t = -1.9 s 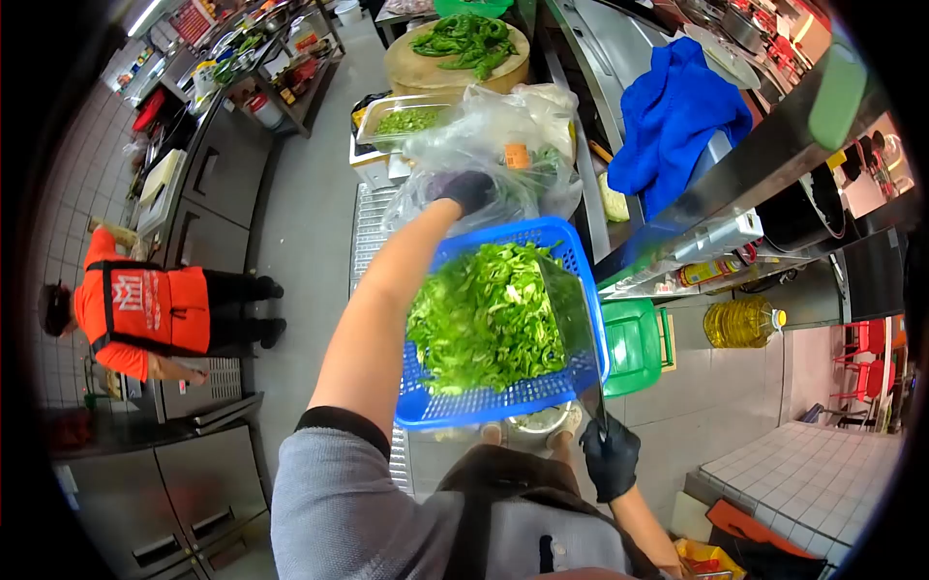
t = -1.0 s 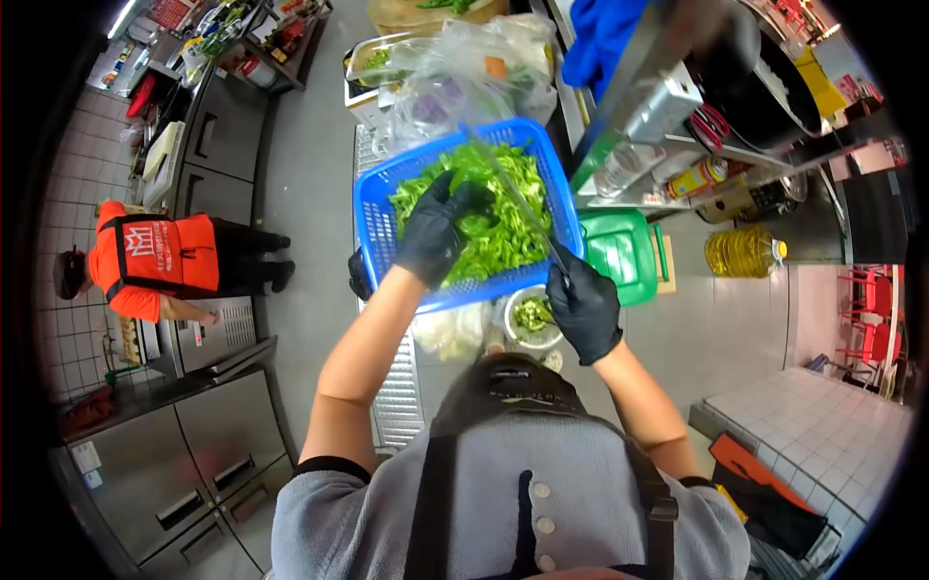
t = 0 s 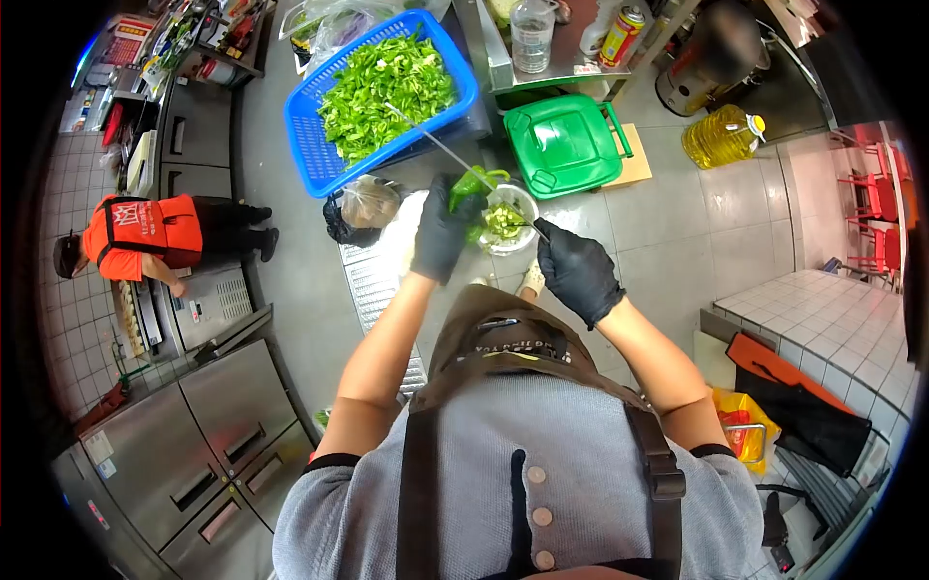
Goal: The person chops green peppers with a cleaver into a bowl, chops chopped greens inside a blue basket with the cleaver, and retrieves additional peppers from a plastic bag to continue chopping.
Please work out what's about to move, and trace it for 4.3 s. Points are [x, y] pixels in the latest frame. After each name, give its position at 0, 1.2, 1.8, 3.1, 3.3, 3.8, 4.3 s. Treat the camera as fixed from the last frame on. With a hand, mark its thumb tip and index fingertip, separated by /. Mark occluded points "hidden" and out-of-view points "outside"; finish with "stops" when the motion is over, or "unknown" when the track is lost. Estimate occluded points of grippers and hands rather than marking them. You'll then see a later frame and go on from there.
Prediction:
steel cleaver: [450, 154] [533, 175] [535, 150] [305, 59] [289, 49] [309, 46] [307, 77]
handful of green peppers: [467, 191] [485, 261] [436, 227] [337, 169] [323, 142] [341, 112] [376, 112]
left hand: [476, 199]/[470, 184] [489, 274]/[490, 254] [436, 228]/[434, 215] [333, 145]/[344, 136] [317, 120]/[326, 110] [332, 92]/[334, 88] [367, 95]/[367, 96]
right hand: [542, 245]/[539, 222] [505, 258]/[514, 240] [506, 229]/[520, 212] [374, 134]/[369, 126] [338, 112]/[342, 112] [354, 97]/[350, 83] [370, 88]/[363, 76]

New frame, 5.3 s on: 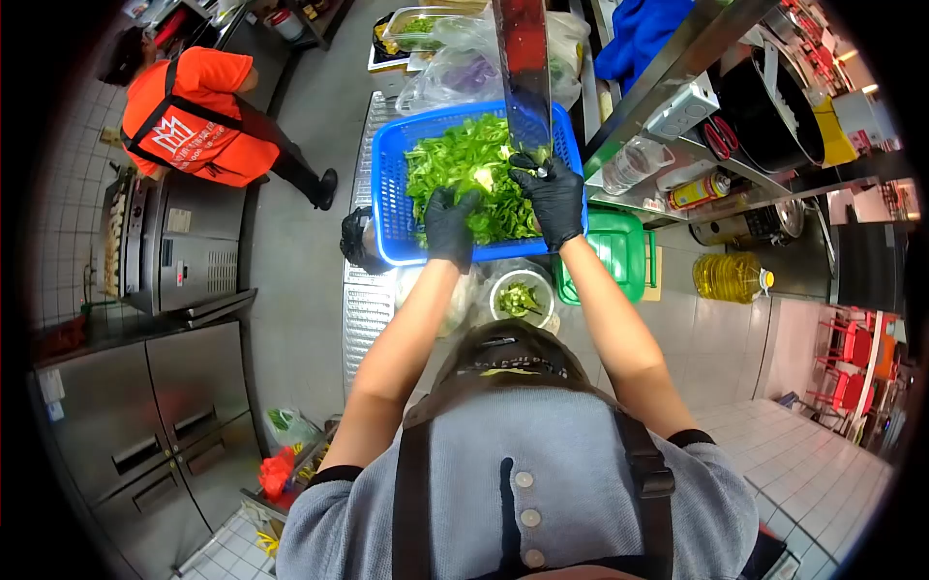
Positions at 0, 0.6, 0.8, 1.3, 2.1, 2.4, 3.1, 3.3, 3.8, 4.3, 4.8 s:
steel cleaver: [525, 72] [566, 178] [603, 232] [613, 279] [428, 272] [484, 196] [475, 188] [468, 181] [446, 230] [433, 221] [490, 180]
handful of green peppers: [467, 191] [532, 264] [557, 303] [540, 314] [483, 263] [443, 230] [453, 218] [463, 216] [460, 212] [458, 208] [455, 203]
left hand: [478, 195]/[465, 184] [534, 274]/[534, 252] [560, 310]/[564, 292] [532, 314]/[530, 304] [443, 261]/[459, 252] [432, 211]/[440, 208] [446, 210]/[455, 206] [449, 204]/[459, 201] [420, 217]/[450, 206] [442, 207]/[455, 198] [437, 205]/[447, 209]
right hand: [513, 174]/[520, 157] [556, 271]/[568, 254] [579, 316]/[591, 303] [572, 336]/[585, 323] [543, 318]/[521, 292] [543, 267]/[542, 239] [544, 244]/[541, 216] [536, 253]/[535, 223] [540, 260]/[534, 225] [539, 261]/[527, 231] [553, 235]/[550, 213]

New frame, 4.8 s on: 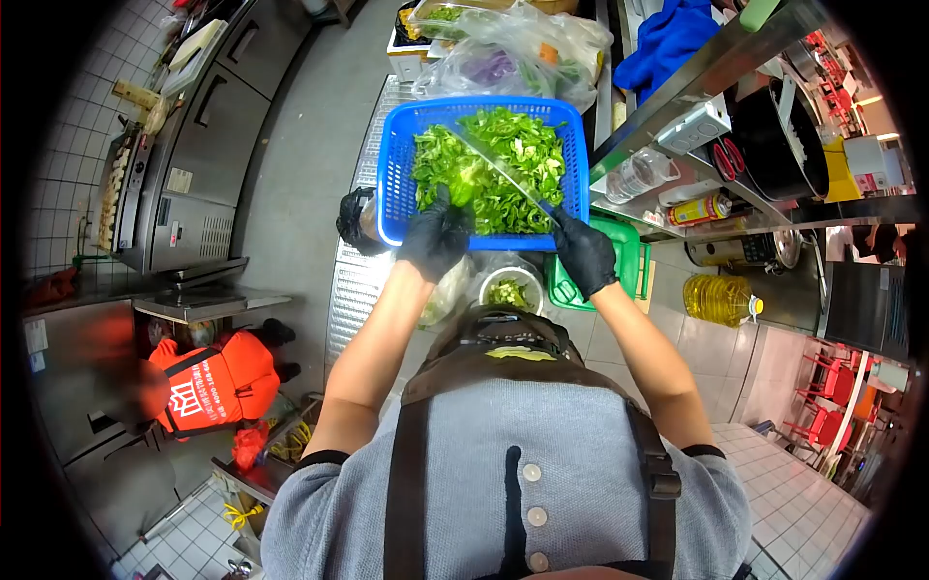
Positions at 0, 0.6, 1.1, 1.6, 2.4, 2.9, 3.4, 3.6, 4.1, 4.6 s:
steel cleaver: [499, 170] [507, 168] [447, 190] [475, 187] [531, 138] [590, 198] [590, 158] [575, 125] [485, 156] [476, 231]
handful of green peppers: hidden hidden hidden hidden hidden hidden [486, 41] [477, 77] [521, 216] hidden
left hand: [444, 188]/[453, 193] [455, 182]/[461, 177] [450, 175]/[464, 173] [462, 176]/[465, 168] [479, 133]/[482, 119] [520, 85]/[519, 88] [491, 43]/[487, 43] [472, 67]/[474, 54] [487, 162]/[514, 160] [501, 225]/[502, 204]
right hand: [554, 231]/[554, 209] [555, 231]/[554, 206] [536, 245]/[531, 208] [553, 244]/[550, 220] [552, 213]/[552, 220] [584, 269]/[579, 277] [593, 237]/[588, 242] [588, 223]/[584, 221] [573, 244]/[579, 208] [592, 286]/[589, 253]

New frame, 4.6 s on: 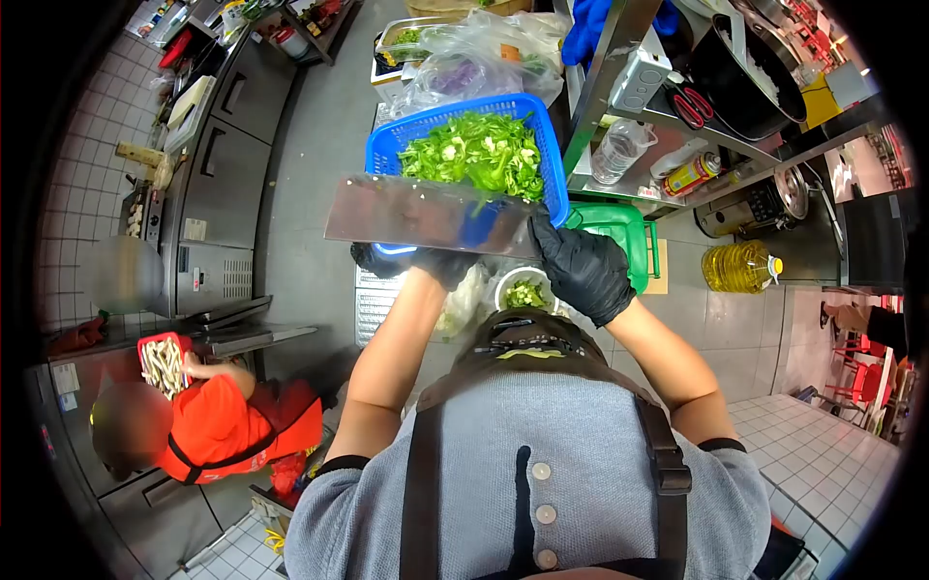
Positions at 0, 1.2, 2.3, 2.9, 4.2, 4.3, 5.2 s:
steel cleaver: [433, 216] [453, 186] [501, 116] [586, 179] [418, 199] [424, 203] [475, 151]
handful of green peppers: hidden [497, 241] [456, 222] [493, 256] [405, 229] [408, 229] [449, 208]
left hand: [475, 215]/[474, 196] [463, 192]/[479, 184] [445, 177]/[456, 184] [505, 266]/[509, 238] [389, 195]/[429, 184] [396, 193]/[435, 182] [447, 173]/[463, 170]
right hand: [557, 250]/[544, 216] [535, 247]/[529, 220] [512, 202]/[517, 191] [523, 254]/[539, 238] [512, 243]/[494, 216] [513, 238]/[498, 212] [528, 214]/[528, 194]

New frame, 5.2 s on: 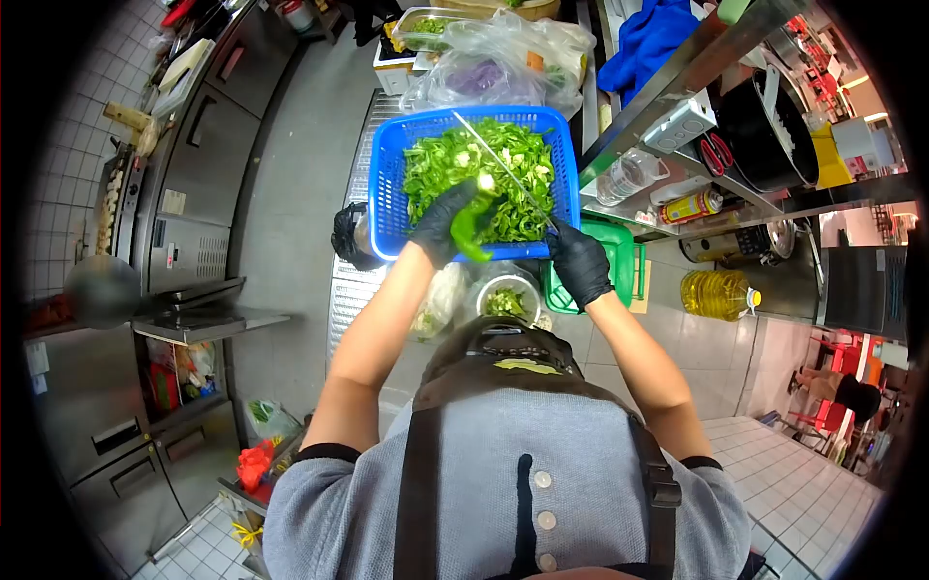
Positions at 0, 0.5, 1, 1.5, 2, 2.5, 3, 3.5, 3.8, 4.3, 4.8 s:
steel cleaver: [502, 167] [457, 163] [451, 169] [470, 164] [486, 179] [475, 161] [508, 180] [514, 157] [458, 193] [436, 214] [470, 206]
handful of green peppers: [469, 225] [452, 224] [443, 219] [460, 212] [449, 199] [466, 187] [438, 191] [489, 205] [490, 211] [491, 223] [493, 235]
left hand: [473, 188]/[487, 185] [456, 181]/[462, 174] [454, 185]/[454, 170] [456, 185]/[461, 175] [449, 174]/[453, 164] [476, 201]/[463, 178] [466, 205]/[445, 185] [504, 220]/[484, 200] [495, 213]/[478, 206] [457, 211]/[460, 203] [470, 216]/[462, 202]
right hand: [548, 241]/[551, 221] [536, 231]/[531, 208] [539, 235]/[533, 212] [543, 226]/[541, 211] [556, 232]/[550, 225] [542, 232]/[541, 215] [564, 235]/[559, 221] [556, 238]/[555, 219] [538, 240]/[523, 218] [540, 250]/[529, 223] [556, 249]/[548, 217]

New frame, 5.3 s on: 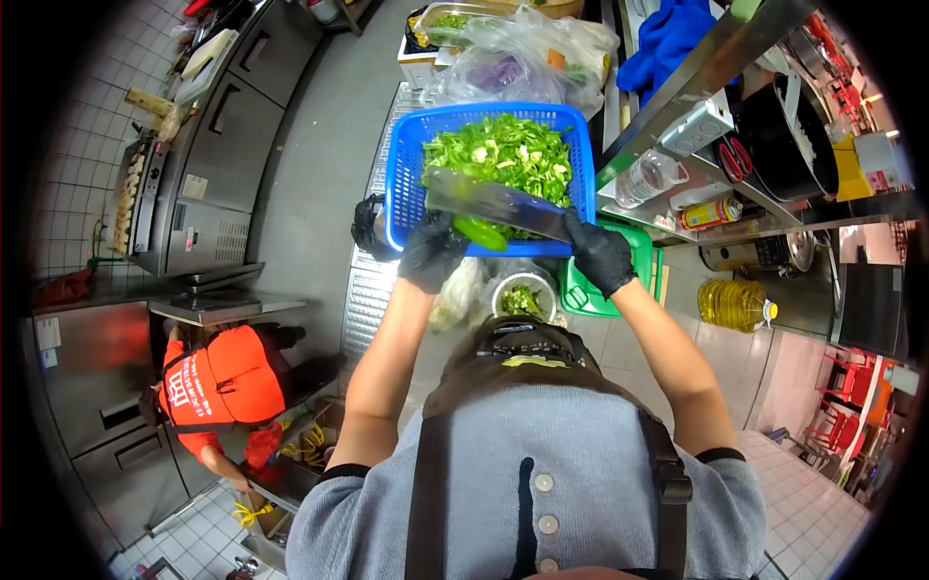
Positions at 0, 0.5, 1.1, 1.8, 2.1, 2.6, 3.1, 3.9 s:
steel cleaver: [493, 204] [445, 192] [504, 155] [456, 190] [505, 160] [447, 239] [444, 210] [442, 210]
handful of green peppers: [478, 231] [470, 210] [461, 185] [505, 230] [468, 214] [455, 226] [444, 235] hidden
left hand: [445, 215]/[451, 191] [466, 198]/[459, 179] [464, 196]/[451, 176] [463, 179]/[479, 168] [449, 195]/[459, 174] [456, 211]/[484, 204] [461, 223]/[464, 207] [437, 202]/[443, 200]
right hand: [572, 249]/[570, 215] [551, 247]/[544, 213] [569, 236]/[563, 217] [551, 232]/[545, 199] [573, 233]/[565, 206] [553, 248]/[539, 214] [538, 254]/[527, 223] [513, 255]/[513, 224]

